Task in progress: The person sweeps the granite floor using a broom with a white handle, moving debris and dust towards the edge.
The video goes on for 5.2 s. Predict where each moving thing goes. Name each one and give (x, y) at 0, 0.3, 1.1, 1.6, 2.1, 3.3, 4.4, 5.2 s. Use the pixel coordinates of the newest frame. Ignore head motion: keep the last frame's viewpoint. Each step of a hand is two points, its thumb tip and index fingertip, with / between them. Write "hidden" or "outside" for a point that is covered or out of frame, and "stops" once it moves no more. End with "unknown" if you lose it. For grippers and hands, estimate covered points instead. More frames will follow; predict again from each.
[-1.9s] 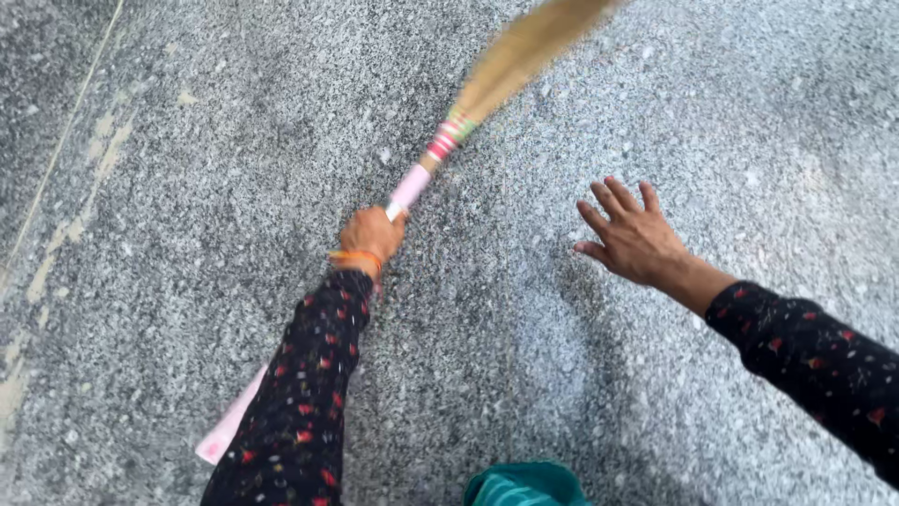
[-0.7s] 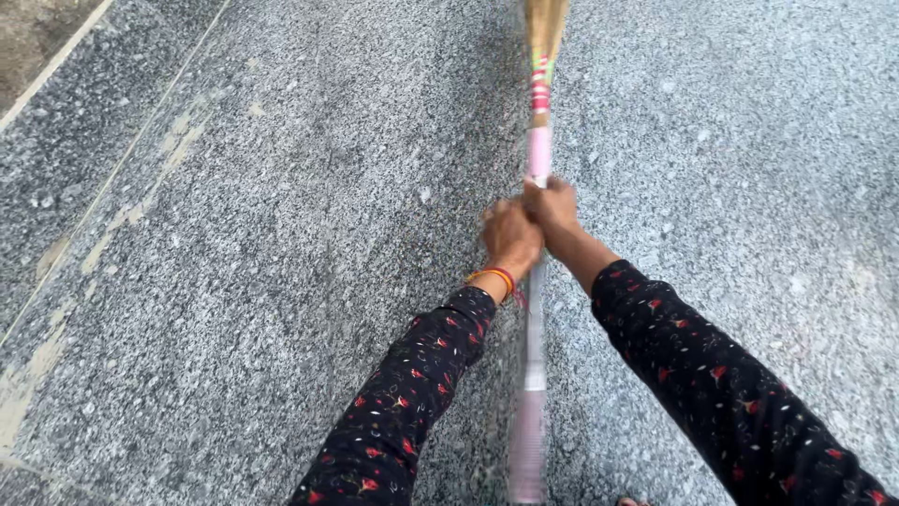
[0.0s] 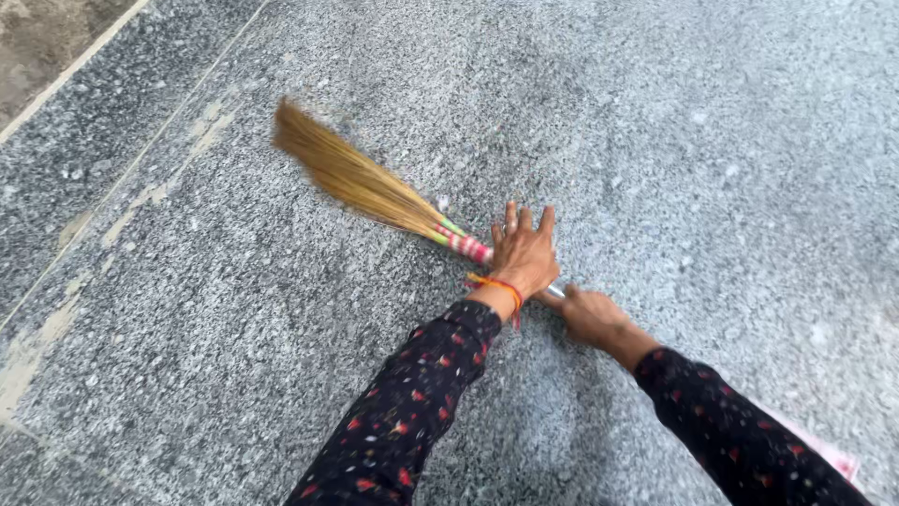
grass broom with pink and silver handle: (503, 263) (571, 214) (466, 240) (500, 190) (573, 248) (662, 183) (622, 208) (622, 173)
left hand: (555, 247)/(549, 203) (519, 243)/(509, 204) (440, 270)/(426, 241) (480, 241)/(452, 208) (527, 263)/(504, 224) (607, 254)/(588, 205) (605, 253)/(616, 199) (590, 253)/(599, 201)
right hand: (573, 324)/(537, 296) (615, 268)/(596, 241) (521, 277)/(504, 258) (542, 247)/(543, 242) (615, 301)/(605, 286) (655, 249)/(652, 196) (667, 267)/(664, 252) (645, 248)/(622, 200)

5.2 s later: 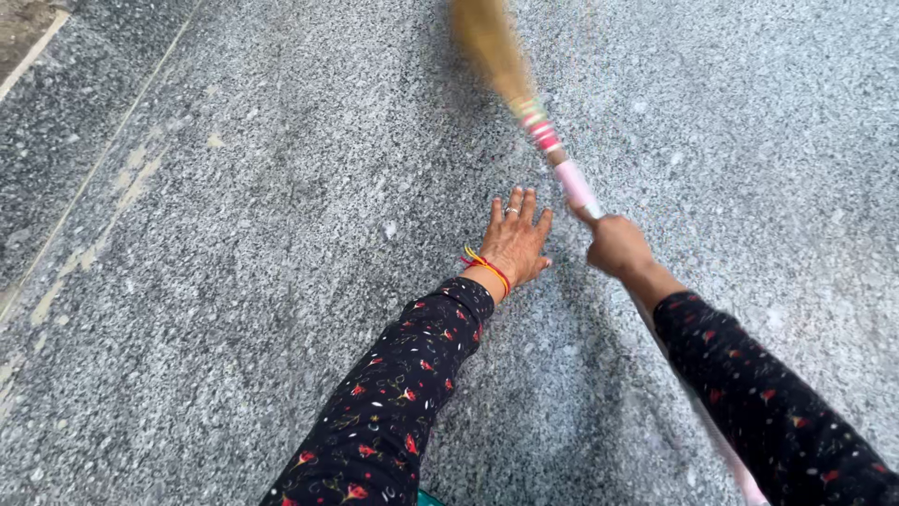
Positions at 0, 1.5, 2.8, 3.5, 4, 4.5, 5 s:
grass broom with pink and silver handle: (569, 176) (581, 186) (419, 210) (408, 154) (431, 158) (406, 172) (404, 148)
left hand: (545, 263)/(548, 209) (511, 265)/(522, 211) (410, 213)/(403, 161) (402, 204)/(386, 150) (401, 213)/(384, 159) (402, 188)/(389, 144) (391, 176)/(370, 141)
right hand: (601, 248)/(572, 203) (609, 254)/(578, 209) (481, 234)/(434, 225) (459, 199)/(451, 188) (481, 200)/(442, 174) (468, 198)/(439, 191) (455, 173)/(422, 165)

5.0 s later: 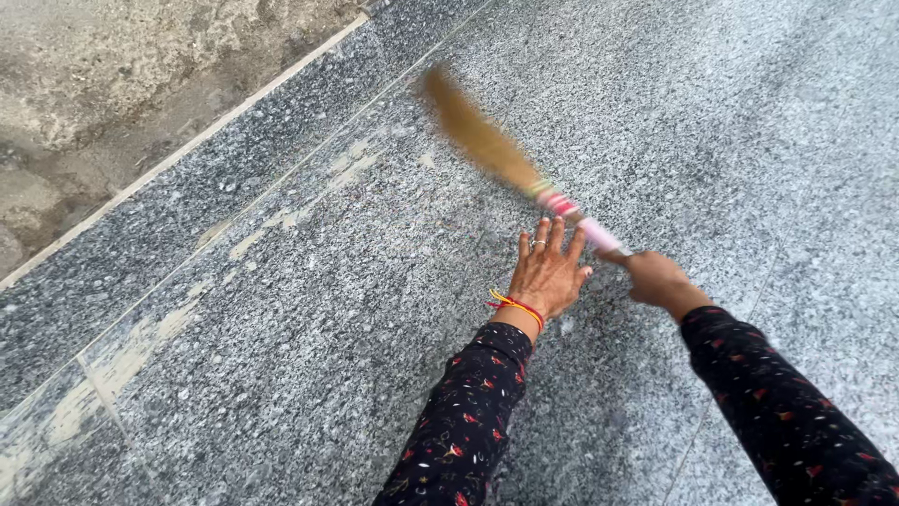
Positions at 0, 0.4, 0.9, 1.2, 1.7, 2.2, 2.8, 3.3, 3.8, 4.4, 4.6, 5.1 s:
grass broom with pink and silver handle: (593, 231) (694, 215) (651, 270) (643, 250) (505, 298) (554, 223) (530, 279) (581, 196) (548, 248) (583, 188) (573, 267) (691, 209)
left hand: (587, 269)/(580, 226) (595, 287)/(590, 240) (607, 295)/(607, 247) (590, 293)/(589, 243) (517, 314)/(508, 266) (509, 310)/(495, 263) (532, 306)/(521, 258) (546, 294)/(532, 248) (547, 288)/(533, 245) (555, 285)/(541, 240) (565, 293)/(555, 245) (604, 288)/(595, 240)
right hand: (637, 279)/(603, 254) (694, 287)/(687, 247) (698, 338)/(654, 292) (689, 319)/(646, 274) (556, 300)/(512, 310) (604, 265)/(560, 240) (586, 300)/(538, 296) (610, 251)/(576, 213) (605, 285)/(557, 267) (608, 250)/(581, 211) (638, 307)/(587, 284) (693, 272)/(676, 226)

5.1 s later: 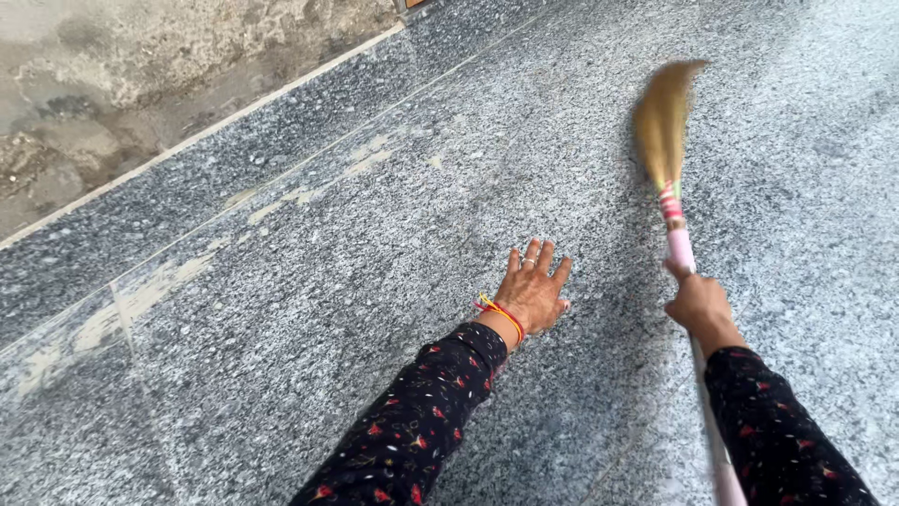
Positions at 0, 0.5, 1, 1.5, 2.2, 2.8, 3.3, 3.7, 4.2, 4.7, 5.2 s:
grass broom with pink and silver handle: (680, 245) (575, 293) (721, 254) (661, 298) (598, 281) (699, 236) (629, 260) (663, 227) (599, 236) (682, 199) (612, 196)
left hand: (567, 301)/(567, 254) (582, 286)/(578, 239) (597, 291)/(601, 246) (596, 277)/(605, 234) (600, 282)/(616, 244) (609, 258)/(622, 215) (610, 251)/(620, 208) (573, 246)/(585, 204) (536, 228)/(547, 186) (538, 226)/(550, 185) (540, 222)/(549, 181)
right hand: (672, 306)/(664, 259) (620, 335)/(578, 314) (704, 325)/(700, 275) (690, 366)/(654, 327) (628, 328)/(589, 295) (687, 307)/(679, 258) (668, 328)/(626, 286) (671, 299)/(652, 248) (627, 293)/(598, 261) (667, 265)/(666, 218) (638, 248)/(616, 217)

